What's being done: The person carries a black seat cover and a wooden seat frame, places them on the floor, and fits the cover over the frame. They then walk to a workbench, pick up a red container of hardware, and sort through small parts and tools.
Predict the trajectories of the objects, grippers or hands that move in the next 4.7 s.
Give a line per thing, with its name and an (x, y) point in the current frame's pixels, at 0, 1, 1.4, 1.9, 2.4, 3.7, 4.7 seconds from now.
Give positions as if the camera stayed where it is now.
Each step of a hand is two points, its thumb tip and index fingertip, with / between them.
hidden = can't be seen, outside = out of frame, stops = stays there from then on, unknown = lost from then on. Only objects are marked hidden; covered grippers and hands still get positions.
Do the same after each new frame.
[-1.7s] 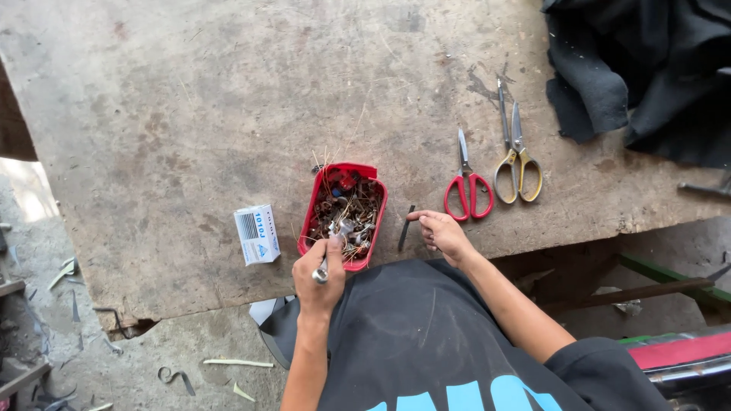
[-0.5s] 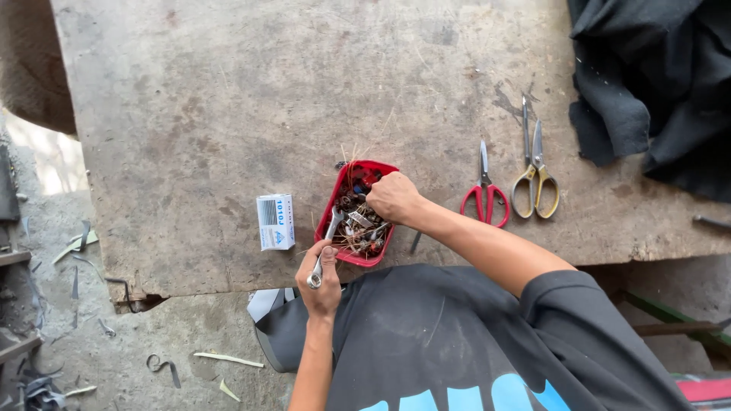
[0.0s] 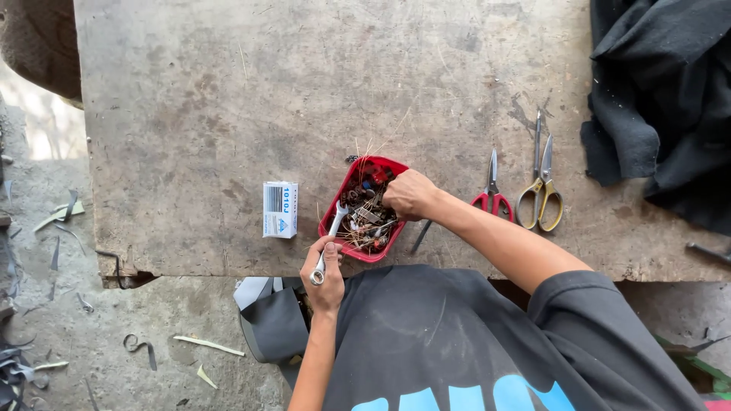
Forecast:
silver combination wrench: (329, 242) (334, 241) (334, 239) (337, 238) (338, 237) (377, 223) (360, 213)
left hand: (327, 241)/(333, 238) (333, 243)/(337, 238) (335, 239)/(338, 234) (337, 237)/(340, 231) (337, 237)/(342, 230) (381, 224)/(388, 220) (405, 227)/(406, 218)
right hand: (402, 202)/(403, 207) (398, 212)/(400, 209) (400, 211)/(401, 208) (384, 199)/(379, 198) (421, 185)/(414, 190) (430, 201)/(419, 200) (421, 222)/(421, 215)

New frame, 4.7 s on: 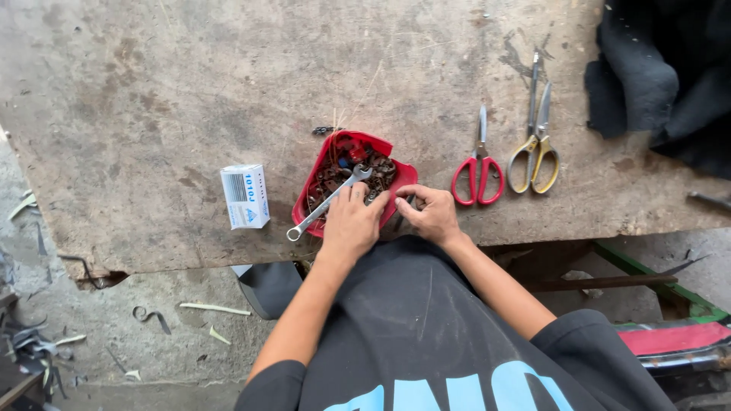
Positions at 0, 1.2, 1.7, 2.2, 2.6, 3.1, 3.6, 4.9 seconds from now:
silver combination wrench: (329, 202) (330, 202) (348, 201) (349, 223) (364, 233) (329, 211) (364, 239) (355, 222)
left hand: (380, 213)/(380, 202) (351, 221)/(353, 215) (349, 212)/(346, 194) (342, 236)/(350, 216) (372, 268)/(372, 238) (345, 210)/(339, 195) (380, 246)/(377, 227) (370, 225)/(368, 208)
right hand: (398, 203)/(397, 196) (400, 204)/(399, 197) (398, 204)/(398, 194) (399, 206)/(400, 180) (398, 205)/(397, 179) (397, 205)/(398, 181) (390, 193)/(387, 180) (397, 178)/(389, 166)

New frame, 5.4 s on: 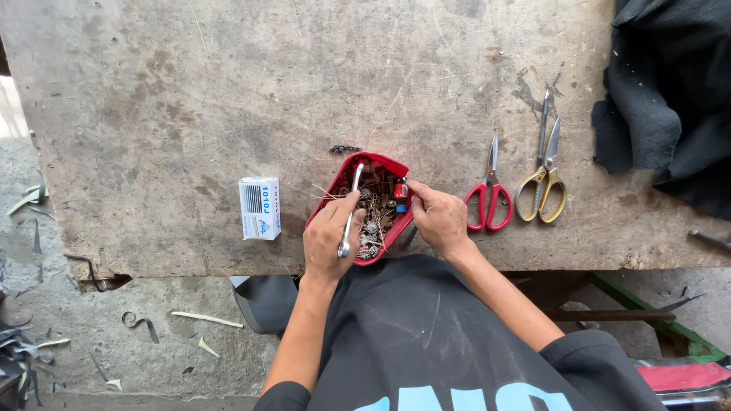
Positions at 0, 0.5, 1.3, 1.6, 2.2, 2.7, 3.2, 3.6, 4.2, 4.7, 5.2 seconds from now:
silver combination wrench: (351, 211) (349, 231) (315, 253) (318, 252) (318, 253) (322, 246) (368, 222) (378, 248) (378, 223) (371, 258) (354, 278)
left hand: (363, 213)/(360, 196) (361, 234)/(357, 217) (319, 250)/(317, 235) (322, 251)/(320, 236) (321, 250)/(320, 238) (325, 243)/(325, 231) (381, 226)/(379, 208) (399, 248)/(389, 239) (386, 218)/(384, 206) (379, 262)/(381, 247) (365, 274)/(366, 264)
right hand: (415, 199)/(407, 185) (410, 199)/(404, 188) (387, 195)/(393, 194) (393, 193)/(393, 193) (389, 195)/(384, 190) (460, 187)/(431, 175) (467, 187)/(430, 182) (431, 198)/(434, 213) (413, 212)/(416, 210) (413, 212)/(416, 212) (416, 216)/(422, 207)

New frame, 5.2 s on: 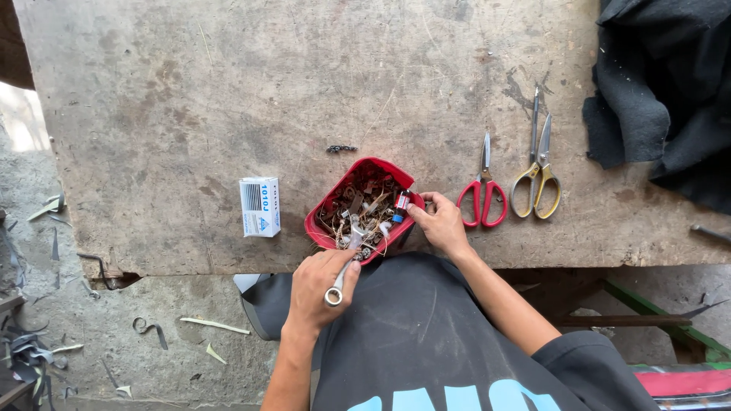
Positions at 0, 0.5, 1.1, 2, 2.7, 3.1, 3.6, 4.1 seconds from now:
silver combination wrench: (345, 267) (331, 274) (333, 220) (321, 219) (320, 240) (314, 230) (322, 253) (326, 227)
left hand: (356, 263)/(357, 254) (334, 265)/(339, 261) (326, 214)/(338, 211) (306, 208)/(327, 209) (310, 229)/(325, 234) (301, 218)/(320, 220) (316, 237)/(328, 243) (313, 217)/(331, 217)
right hand: (410, 211)/(417, 203) (407, 206)/(409, 204) (405, 208)/(408, 210) (409, 209)/(410, 218) (410, 209)/(411, 218) (413, 207)/(414, 219) (414, 210)/(415, 222) (408, 207)/(424, 228)

